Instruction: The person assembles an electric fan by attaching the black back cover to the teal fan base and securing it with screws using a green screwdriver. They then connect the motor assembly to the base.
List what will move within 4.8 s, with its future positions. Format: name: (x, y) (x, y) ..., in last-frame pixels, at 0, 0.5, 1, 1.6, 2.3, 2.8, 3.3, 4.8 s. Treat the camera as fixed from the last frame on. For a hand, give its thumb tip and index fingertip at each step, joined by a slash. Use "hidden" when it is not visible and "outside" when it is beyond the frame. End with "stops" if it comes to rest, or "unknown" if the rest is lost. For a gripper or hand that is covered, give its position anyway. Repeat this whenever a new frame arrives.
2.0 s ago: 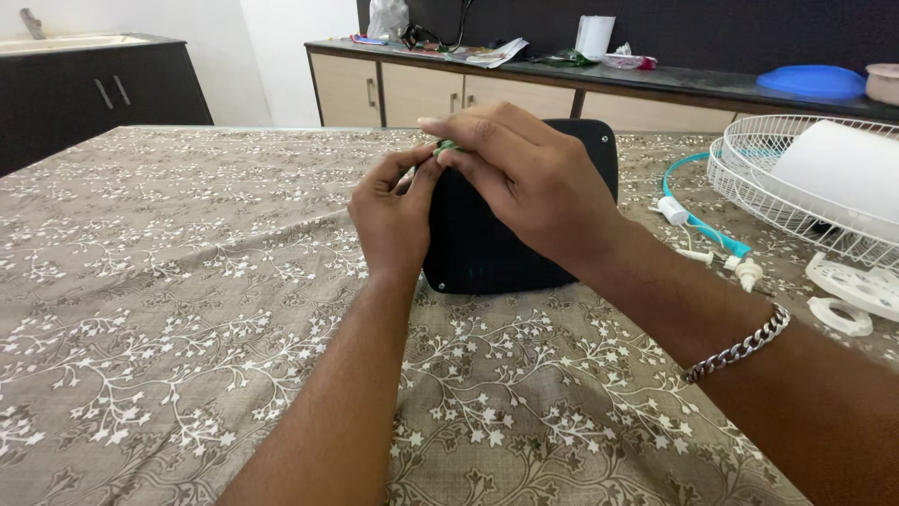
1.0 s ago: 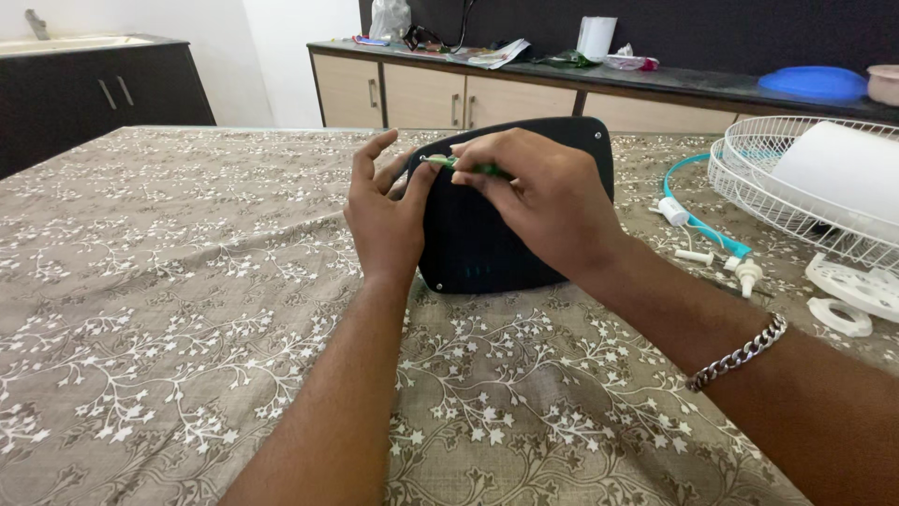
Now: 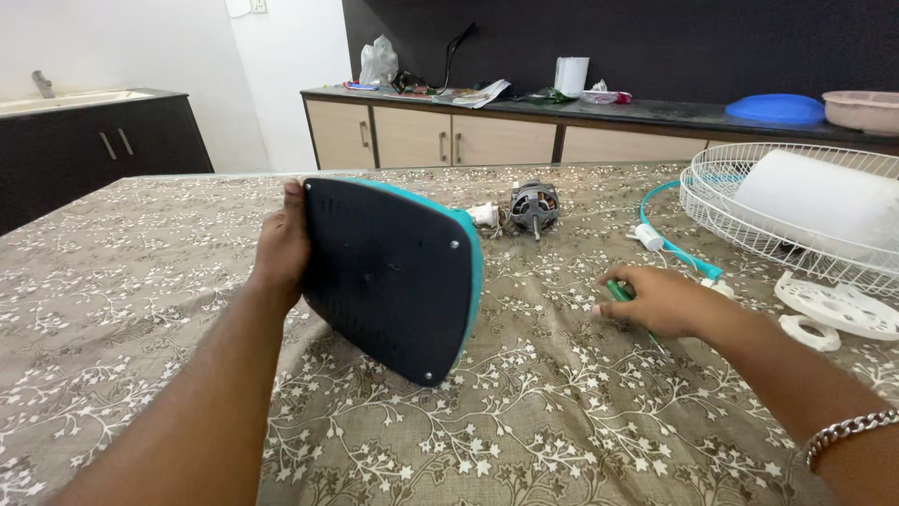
teal fan base with black cover: (393, 277) (346, 278) (342, 268) (291, 256) stops
green screwdriver: (628, 305) (619, 345) stops
fan motor assembly: (531, 207) (531, 207) (531, 207) (529, 209) (532, 218) (532, 209) (479, 212) (519, 239)
left hand: (289, 181)/(331, 218) (232, 182)/(277, 215) (269, 156)/(248, 173) (342, 270)/(347, 203) (431, 240)/(424, 204) (494, 315)/(475, 282) (503, 294)/(463, 248) (501, 268)/(501, 257)
right hand: (600, 313)/(605, 287) (583, 313)/(593, 292) (539, 240)/(551, 246) (533, 224)/(525, 240) (549, 229)/(538, 241) (554, 234)/(541, 248) (530, 263)/(508, 279) (568, 265)/(550, 280)

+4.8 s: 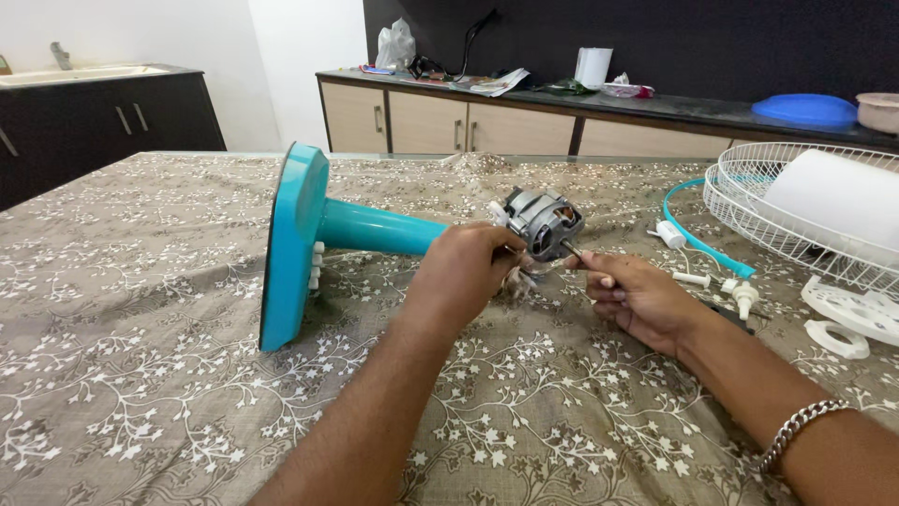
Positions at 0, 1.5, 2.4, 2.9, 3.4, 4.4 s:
fan motor assembly: (542, 225) (537, 251) (547, 269) (544, 276) (532, 272) (546, 272)
left hand: (523, 253)/(523, 241) (514, 226)/(502, 221) (543, 242)/(550, 220) (531, 255)/(509, 243) (519, 246)/(522, 223) (524, 253)/(529, 229)
right hand: (589, 254)/(569, 269) (537, 279)/(575, 208) (544, 277)/(552, 223) (548, 285)/(564, 217) (564, 271)/(567, 235) (550, 274)/(559, 236)

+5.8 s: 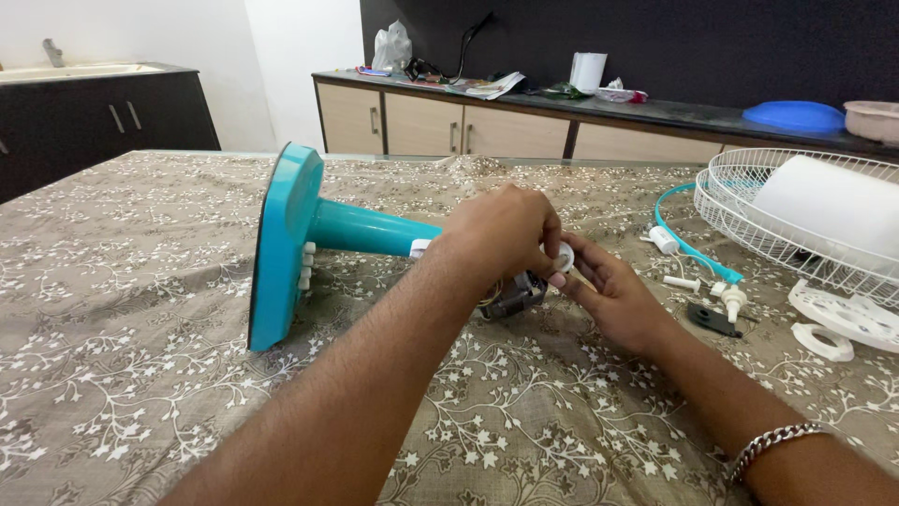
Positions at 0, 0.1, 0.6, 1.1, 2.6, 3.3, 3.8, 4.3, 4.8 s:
left hand: (550, 283)/(543, 260) (546, 271)/(546, 260) (554, 281)/(540, 259) (559, 275)/(554, 221) (565, 278)/(549, 242) (565, 278)/(550, 249) (565, 281)/(549, 248) (564, 285)/(549, 249) (560, 284)/(546, 238)
right hand: (558, 278)/(553, 238) (558, 279)/(553, 239) (560, 279)/(552, 240) (563, 278)/(550, 237) (685, 296)/(676, 288) (667, 298)/(673, 297) (660, 270)/(659, 273) (661, 221)/(646, 224) (588, 287)/(590, 246)

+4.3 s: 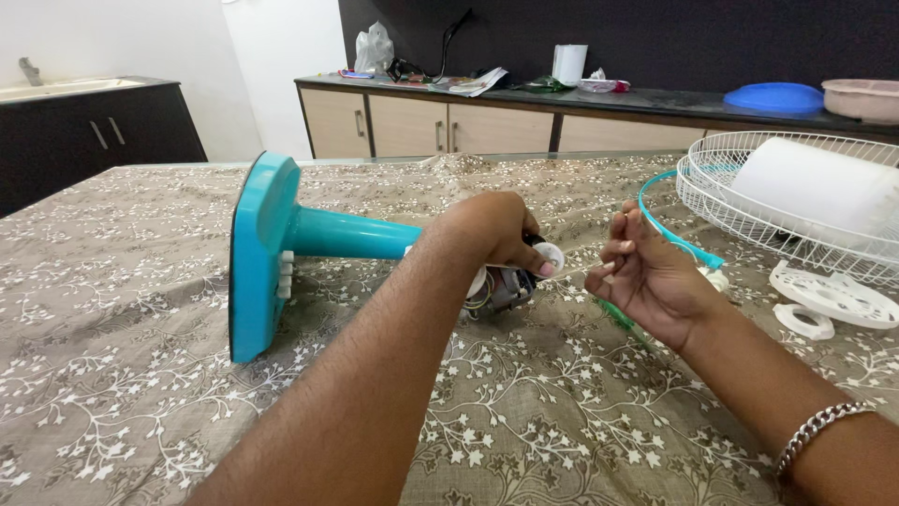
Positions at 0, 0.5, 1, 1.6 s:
left hand: (549, 281)/(534, 245) (545, 280)/(530, 235) (538, 279)/(523, 256) (524, 284)/(528, 260)
right hand: (641, 213)/(626, 216) (572, 282)/(573, 241) (550, 282)/(558, 248) (545, 291)/(553, 236)

